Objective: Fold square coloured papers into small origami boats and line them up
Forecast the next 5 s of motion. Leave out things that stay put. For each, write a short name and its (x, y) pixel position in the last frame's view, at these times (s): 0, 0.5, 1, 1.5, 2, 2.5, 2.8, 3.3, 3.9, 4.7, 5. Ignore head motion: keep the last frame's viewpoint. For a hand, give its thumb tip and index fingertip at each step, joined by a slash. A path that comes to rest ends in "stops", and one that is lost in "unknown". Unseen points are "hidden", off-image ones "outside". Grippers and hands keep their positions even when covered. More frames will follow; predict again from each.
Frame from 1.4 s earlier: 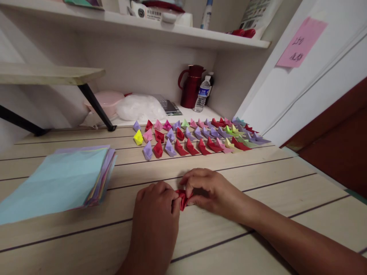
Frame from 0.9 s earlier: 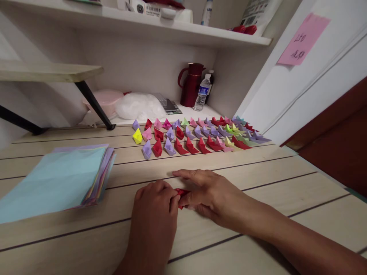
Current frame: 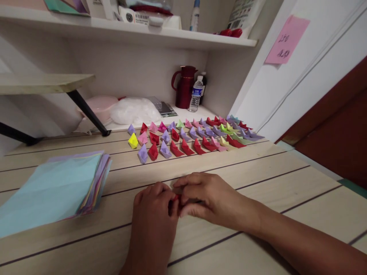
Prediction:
red folded origami paper: (176, 200) (181, 204) (182, 207) (178, 201) (180, 193) (180, 193) (168, 187) (174, 201) (174, 195) (173, 196) (177, 192)
left hand: (172, 200)/(177, 205) (173, 200)/(178, 206) (175, 201)/(179, 210) (169, 198)/(176, 201) (169, 194)/(176, 193) (175, 192)/(177, 194) (167, 185)/(165, 186) (172, 195)/(173, 201) (175, 195)/(178, 200) (174, 198)/(180, 196) (171, 198)/(180, 194)
right hand: (181, 208)/(180, 209) (188, 199)/(180, 195) (182, 198)/(183, 203) (187, 209)/(183, 184) (182, 223)/(169, 181) (183, 197)/(173, 184) (177, 216)/(165, 175) (182, 202)/(174, 200) (174, 202)/(180, 202) (180, 191)/(184, 194) (182, 198)/(186, 200)

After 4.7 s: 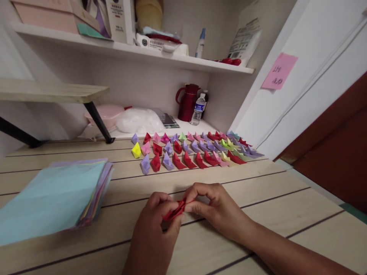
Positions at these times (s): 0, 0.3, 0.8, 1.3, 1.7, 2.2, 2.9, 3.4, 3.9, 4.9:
red folded origami paper: (176, 211) (182, 207) (191, 207) (182, 214) (178, 217) (182, 206) (183, 199) (188, 200) (189, 202) (185, 202)
left hand: (177, 213)/(183, 211) (175, 213)/(185, 210) (175, 214)/(186, 211) (173, 215)/(178, 211) (174, 215)/(181, 215) (179, 210)/(174, 199) (171, 208)/(177, 206) (175, 211)/(186, 206) (176, 211)/(188, 207) (184, 208)/(183, 216)
right hand: (184, 206)/(188, 209) (188, 214)/(192, 216) (187, 214)/(183, 194) (185, 214)/(186, 211) (187, 214)/(186, 217) (183, 212)/(182, 202) (186, 204)/(184, 195) (184, 207)/(181, 197) (184, 210)/(180, 197) (184, 207)/(185, 195)

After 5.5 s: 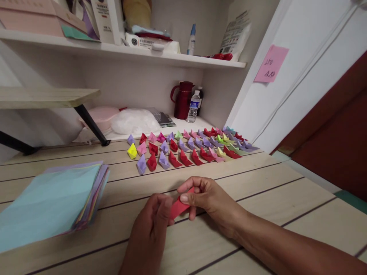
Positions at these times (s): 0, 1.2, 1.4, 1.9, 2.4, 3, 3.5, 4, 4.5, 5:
red folded origami paper: (179, 206) (177, 202) (177, 201) (177, 206) (180, 197) (176, 207) (175, 205) (176, 195) (174, 202) (175, 205)
left hand: (173, 198)/(176, 214) (177, 206)/(176, 209) (176, 205)/(176, 209) (177, 208)/(176, 210) (181, 208)/(180, 208) (177, 209)/(177, 215) (175, 206)/(176, 218) (168, 195)/(174, 213) (183, 210)/(180, 214) (175, 205)/(179, 221)
right hand: (178, 197)/(180, 193) (177, 206)/(183, 208) (179, 198)/(180, 207) (178, 203)/(185, 208) (183, 196)/(186, 203) (176, 206)/(184, 213) (177, 203)/(185, 212) (182, 191)/(187, 200) (180, 196)/(186, 205) (176, 204)/(184, 211)

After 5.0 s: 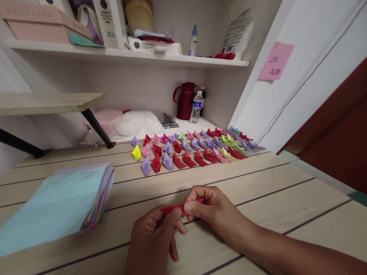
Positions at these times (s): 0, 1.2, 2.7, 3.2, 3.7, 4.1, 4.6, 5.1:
red folded origami paper: (181, 207) (185, 204) (185, 200) (189, 200) (187, 202) (184, 203) (186, 203) (182, 205)
left hand: (181, 207)/(185, 223) (186, 211)/(190, 212) unknown
right hand: (182, 206)/(189, 213) (194, 192)/(180, 188) (191, 196)/(192, 205) (188, 211)/(191, 205) (190, 189)/(187, 209) (185, 198)/(189, 205) (190, 186)/(191, 203) (187, 190)/(191, 204)

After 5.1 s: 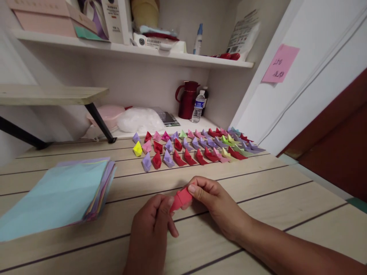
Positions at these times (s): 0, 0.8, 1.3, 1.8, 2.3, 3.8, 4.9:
red folded origami paper: (182, 199) (177, 190) (179, 197) (179, 203) (181, 206) (180, 202) (180, 208)
left hand: (172, 195)/(177, 215) (158, 187)/(164, 186) (171, 192)/(177, 195) (177, 197)/(180, 197) (175, 197)/(179, 202) (168, 202)/(173, 204) (172, 197)/(173, 197)
right hand: (187, 185)/(190, 199) (189, 188)/(185, 188) (181, 204)/(176, 187) (183, 202)/(174, 190) (183, 210)/(185, 204) (187, 199)/(187, 203) (180, 202)/(184, 209)

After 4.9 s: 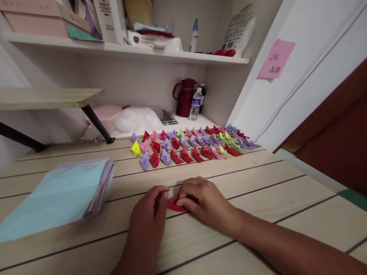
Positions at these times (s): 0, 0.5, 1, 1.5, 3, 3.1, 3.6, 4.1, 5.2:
red folded origami paper: (177, 205) (186, 210) (186, 210) (185, 210) (175, 200) (175, 200) (177, 206) (177, 205) (172, 201)
left hand: (169, 194)/(171, 194) (170, 195)/(169, 190) (174, 209)/(183, 205) (175, 205)/(182, 206) (165, 202)/(169, 207) (165, 202)/(169, 207) (170, 203)/(174, 210) (169, 204)/(173, 209) (161, 190)/(166, 196)
right hand: (177, 199)/(181, 205) (193, 191)/(190, 187) (194, 213)/(186, 198) (188, 199)/(187, 205) (187, 197)/(179, 189) (186, 195)/(181, 194) (185, 198)/(182, 204) (190, 204)/(182, 207) (188, 201)/(185, 202)

